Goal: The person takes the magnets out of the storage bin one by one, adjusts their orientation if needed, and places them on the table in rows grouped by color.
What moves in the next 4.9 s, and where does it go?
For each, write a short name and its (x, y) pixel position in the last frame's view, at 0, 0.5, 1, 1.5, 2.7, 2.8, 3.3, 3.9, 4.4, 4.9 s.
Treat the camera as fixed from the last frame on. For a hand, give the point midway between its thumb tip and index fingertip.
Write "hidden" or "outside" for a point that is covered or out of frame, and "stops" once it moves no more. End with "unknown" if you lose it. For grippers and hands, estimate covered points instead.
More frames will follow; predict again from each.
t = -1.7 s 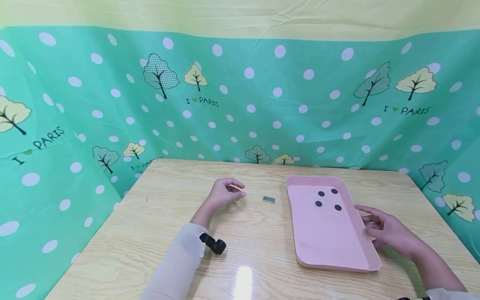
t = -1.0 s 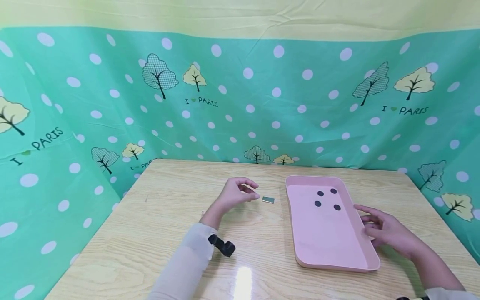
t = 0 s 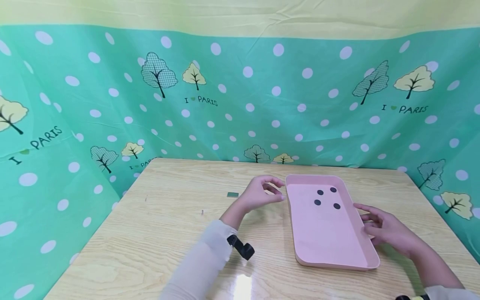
left hand: (283, 193) (300, 193) (316, 197) (322, 200) (318, 205) (318, 205) (320, 208) (324, 200) (321, 196) (313, 197)

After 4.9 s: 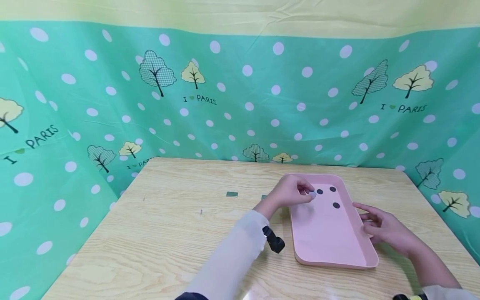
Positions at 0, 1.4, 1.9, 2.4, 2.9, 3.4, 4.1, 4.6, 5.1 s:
round dark magnet: (312, 194) (281, 207) (273, 216) (272, 220) stops
left hand: (313, 196) (281, 210) (273, 219) (270, 222) (271, 220) (277, 211) (295, 208) (312, 207) (326, 206)

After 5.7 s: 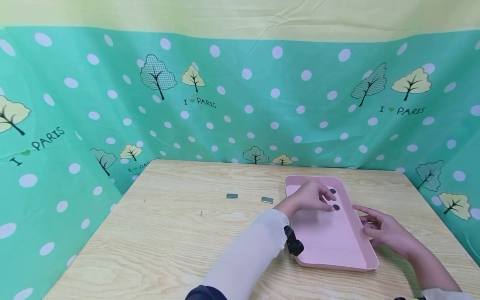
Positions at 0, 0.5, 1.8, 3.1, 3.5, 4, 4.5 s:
round dark magnet: (336, 208) (336, 208) (335, 214) (331, 211) (328, 211) (319, 212) (307, 213)
left hand: (333, 207) (336, 210) (336, 219) (334, 218) (330, 216) (322, 217) (309, 217)

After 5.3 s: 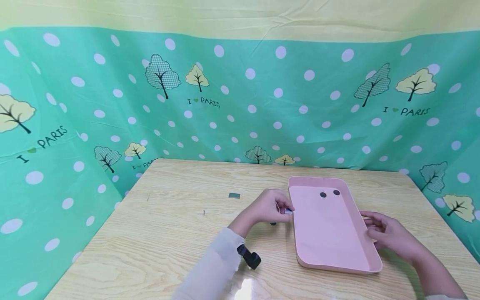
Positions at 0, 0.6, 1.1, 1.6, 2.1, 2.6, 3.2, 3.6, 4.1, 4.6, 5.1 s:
round dark magnet: (288, 212) (273, 214) (261, 217) (254, 219) stops
left hand: (290, 215) (273, 217) (260, 220) (254, 222) (251, 223) (252, 220) (266, 215) (278, 213) (291, 208) (306, 204) (317, 200)

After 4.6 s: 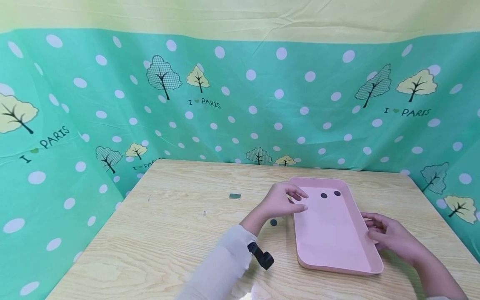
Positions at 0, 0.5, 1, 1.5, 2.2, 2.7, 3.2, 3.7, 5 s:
round dark magnet: (324, 196) (324, 196) (324, 196) (324, 196) (324, 196) (325, 198) (325, 206) (329, 204) (329, 206)
left hand: (306, 204) (318, 201) (326, 198) (329, 195) (327, 200) (328, 204) (328, 209) (332, 208) (333, 208)

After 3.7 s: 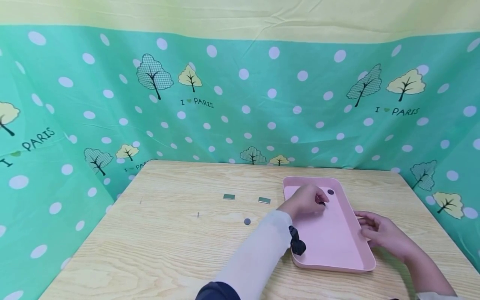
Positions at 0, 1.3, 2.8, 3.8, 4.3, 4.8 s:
round dark magnet: (323, 203) (323, 205) (308, 212) (282, 213) (270, 216) (255, 216)
left hand: (325, 207) (326, 207) (311, 215) (284, 216) (273, 218) (255, 218)

